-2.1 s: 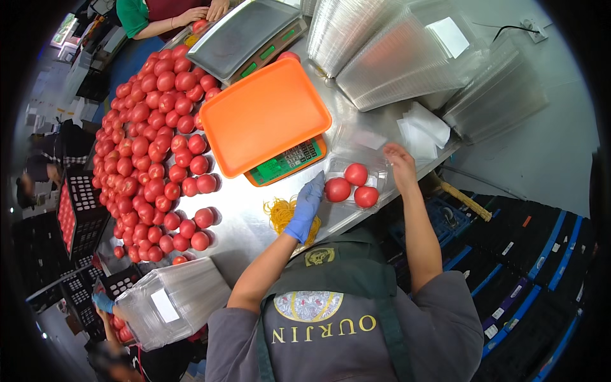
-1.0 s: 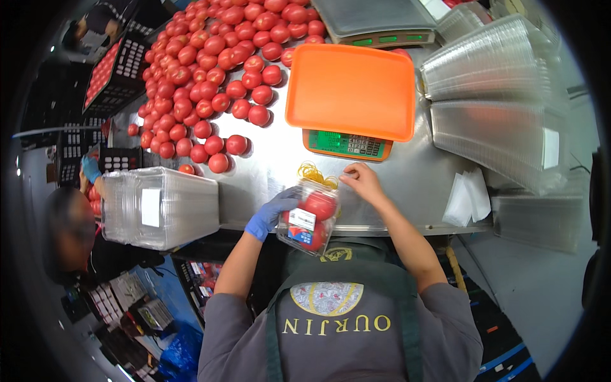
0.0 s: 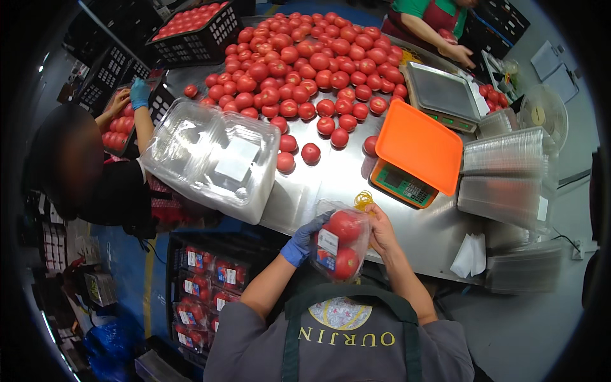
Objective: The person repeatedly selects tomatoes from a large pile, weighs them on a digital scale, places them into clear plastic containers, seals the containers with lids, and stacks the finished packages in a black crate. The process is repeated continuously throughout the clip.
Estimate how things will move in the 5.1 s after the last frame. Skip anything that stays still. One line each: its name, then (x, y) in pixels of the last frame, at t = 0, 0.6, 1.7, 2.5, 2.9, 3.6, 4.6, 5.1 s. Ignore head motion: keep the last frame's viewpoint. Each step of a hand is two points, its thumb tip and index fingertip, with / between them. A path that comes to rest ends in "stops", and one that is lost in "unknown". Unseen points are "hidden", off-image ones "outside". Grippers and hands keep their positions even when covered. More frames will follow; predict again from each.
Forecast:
clear clamshell box of three tomatoes: (340, 243) (275, 276) (195, 286) hidden hidden hidden hidden hidden
deep red tomato: (310, 153) (310, 153) (310, 153) (310, 153) (323, 155) hidden (313, 188) (313, 188)
red tomato: hidden hidden hidden hidden hidden (334, 139) (435, 149) (435, 149)
left hand: (324, 220)/(337, 213) (275, 247)/(285, 247) (209, 291)/(191, 282) (323, 186)/(325, 159) (329, 159)/(328, 143) (337, 152)/(321, 123) (307, 82)/(298, 74) (293, 99)/(279, 97)
right hand: (361, 215)/(364, 211) (294, 270)/(268, 266) (305, 249)/(303, 246) (356, 242)/(355, 239) (388, 236)/(388, 233) (336, 152)/(346, 131) (448, 179)/(450, 174) (447, 198)/(447, 195)

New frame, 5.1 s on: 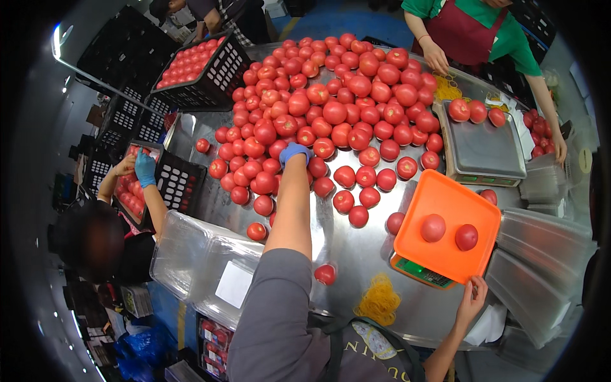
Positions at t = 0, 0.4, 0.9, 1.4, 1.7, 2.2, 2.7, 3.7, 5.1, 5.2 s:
clear labelled clamshell container: hidden hidden hidden (560, 240) (561, 240) (530, 335) (448, 323) (453, 322) (472, 335) (472, 335)
red tomato: (466, 237) (466, 237) (466, 237) (466, 237) (466, 237) (466, 237) (440, 257) (368, 256) stops
large red tomato: hidden (322, 124) (451, 204) (461, 208) stops
red tomato: hidden hidden hidden hidden hidden hidden hidden (453, 235) (446, 223) (446, 223)
left hand: (313, 152)/(298, 149) (340, 129)/(327, 116) (459, 199)/(471, 198) (403, 250)/(412, 232) (404, 254)/(413, 237) (435, 249)/(454, 239) (440, 265)/(455, 248) (445, 251)/(463, 224) (414, 344)/(427, 341) (412, 344)/(425, 340)

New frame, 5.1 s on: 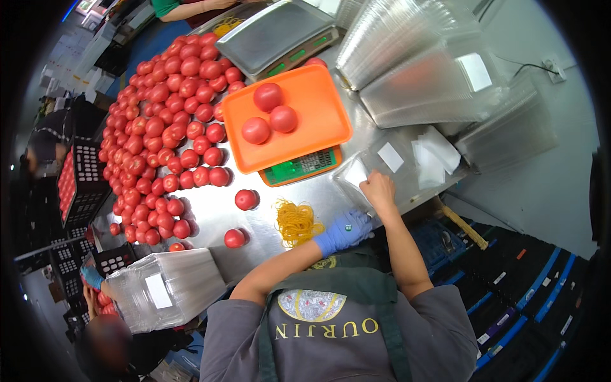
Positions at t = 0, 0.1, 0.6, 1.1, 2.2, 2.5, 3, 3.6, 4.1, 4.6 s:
pale red tomato: (256, 131) (256, 131) (260, 127) (283, 147) hidden hidden hidden (332, 213) (353, 202) (373, 191)
large red tomato: (268, 96) (268, 96) (268, 96) (268, 96) (270, 95) (283, 110) (367, 186) (346, 188) stops
red tomato: (283, 118) (283, 118) (285, 117) (339, 150) (364, 215) (364, 215) (364, 215) (364, 209) (364, 205) (364, 214)
left hand: (369, 232)/(377, 219) (360, 233)/(369, 221) (273, 130)/(257, 107) (257, 129)/(292, 120) (355, 213)/(367, 196) (357, 216)/(366, 197) (358, 227)/(364, 203) (340, 223)/(339, 198) (344, 227)/(351, 208) (382, 197)/(380, 181)
right hand: (366, 182)/(370, 182) (361, 186)/(368, 185) (276, 123)/(285, 103) (358, 130)/(326, 142) (279, 113)/(278, 80) (298, 105)/(284, 109) (375, 184)/(370, 173) (345, 200)/(357, 179) (362, 214)/(365, 196) (364, 224)/(365, 212)

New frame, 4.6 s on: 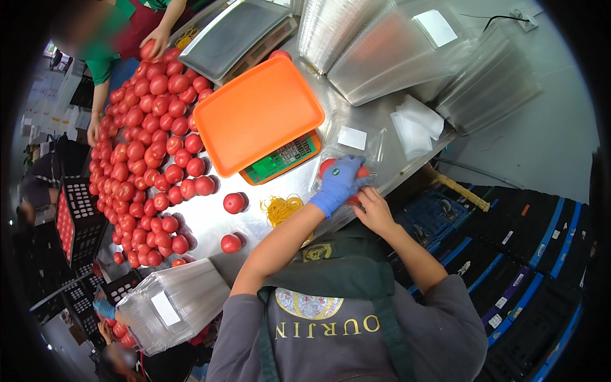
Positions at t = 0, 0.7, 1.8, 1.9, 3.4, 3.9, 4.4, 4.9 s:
clear labelled clamshell container: (347, 170) (349, 168) (279, 259) (281, 263) (264, 380) (273, 378) (307, 379) hidden
pale red tomato: (359, 171) (357, 174) (292, 227) (289, 237) (258, 338) (266, 339) hidden hidden
large red tomato: (329, 170) (329, 170) (284, 265) (282, 273) (279, 359) (289, 358) hidden hidden
red tomato: (354, 198) (354, 198) (318, 233) (317, 243) (274, 341) (277, 338) hidden hidden
yellow rubber band: hidden hidden hidden hidden (240, 348) (261, 347) hidden hidden
left hand: (368, 175)/(363, 159) (336, 183)/(321, 159) (293, 238)/(287, 212) (293, 254)/(292, 229) (263, 346)/(263, 329) (269, 346)/(270, 332) (318, 367)/(317, 359) (329, 365)/(332, 361)
right hand: (356, 206)/(355, 193) (375, 149)/(386, 140) (324, 220)/(327, 207) (310, 228)/(311, 219) (239, 347)/(239, 346) (257, 344)/(257, 346) (257, 320)/(252, 321) (272, 302)/(268, 299)

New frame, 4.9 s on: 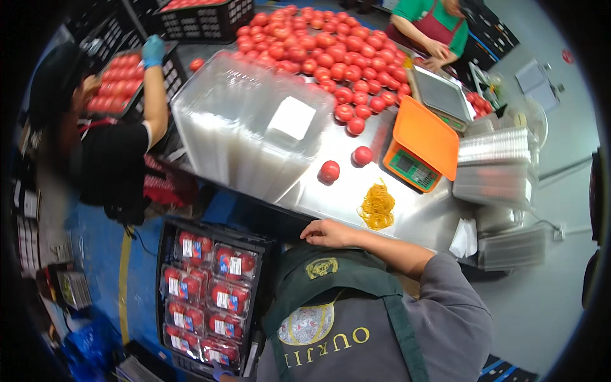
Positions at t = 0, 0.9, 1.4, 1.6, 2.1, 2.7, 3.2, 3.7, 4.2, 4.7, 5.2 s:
clear labelled clamshell container: hidden (499, 147) (508, 143) (532, 165) (474, 208) (437, 221) stops
deep red tomato: (329, 171) (376, 157) (422, 134) stops
red tomato: (362, 156) (362, 156) (362, 156) (362, 156) (370, 152) (404, 145) (435, 150) (438, 145) stops
large orange-red tomato: hidden hidden hidden hidden hidden hidden hidden hidden hidden (359, 55) (431, 122)
left hand: (207, 353)/(212, 353) (372, 146)/(371, 147) (422, 147)/(425, 125) (392, 124)/(387, 110) (361, 132)/(380, 147) (399, 126)/(414, 144) (438, 161)/(446, 153) (343, 84)/(341, 83) (336, 84)/(345, 69) (376, 68)/(363, 49) (440, 155)/(448, 139)
right hand: (309, 241)/(303, 237) (521, 147)/(518, 152) (525, 144)/(524, 147) (540, 150)/(541, 151) (472, 237)/(472, 234) (450, 234)/(456, 231) (452, 245)/(452, 248) (453, 251)/(452, 254) (458, 261)/(457, 264) (457, 255)/(456, 257) (466, 241)/(468, 241)

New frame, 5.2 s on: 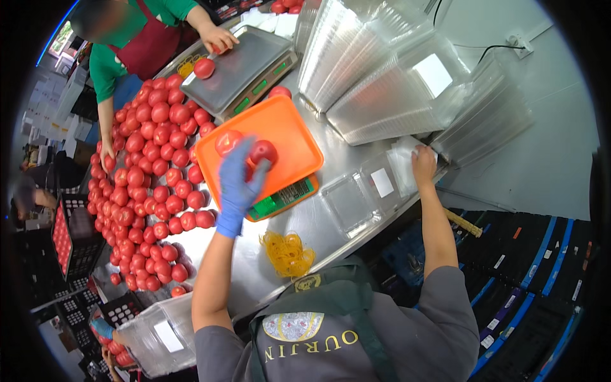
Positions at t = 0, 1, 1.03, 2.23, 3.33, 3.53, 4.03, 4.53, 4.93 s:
clear labelled clamshell container: (363, 197) (363, 197) (363, 197) (363, 197) (363, 197) (363, 197) (357, 194) (343, 211) (331, 222)
red tomato: (263, 155) (263, 155) (263, 155) (228, 239) stops
red tomato: hidden hidden hidden hidden (209, 183) (227, 168) stops
white paper liner: (409, 158) (412, 145) (410, 144) (347, 204) (344, 207) (341, 210) (363, 208) (342, 218) (342, 218)
left hand: (271, 170)/(259, 145) (324, 214)/(317, 193) (322, 213)/(314, 194) (247, 235)/(223, 226) (206, 178)/(195, 173) (224, 162)/(207, 156) (340, 236)/(345, 212) (331, 242)/(337, 226) (292, 229)/(280, 205)
right hand: (415, 151)/(418, 148) (424, 147)/(428, 149) (423, 149)/(427, 151) (352, 206)/(357, 204) (349, 208)/(353, 204) (347, 210)/(350, 206) (392, 201)/(386, 186) (300, 162)/(290, 149) (250, 154)/(228, 128)

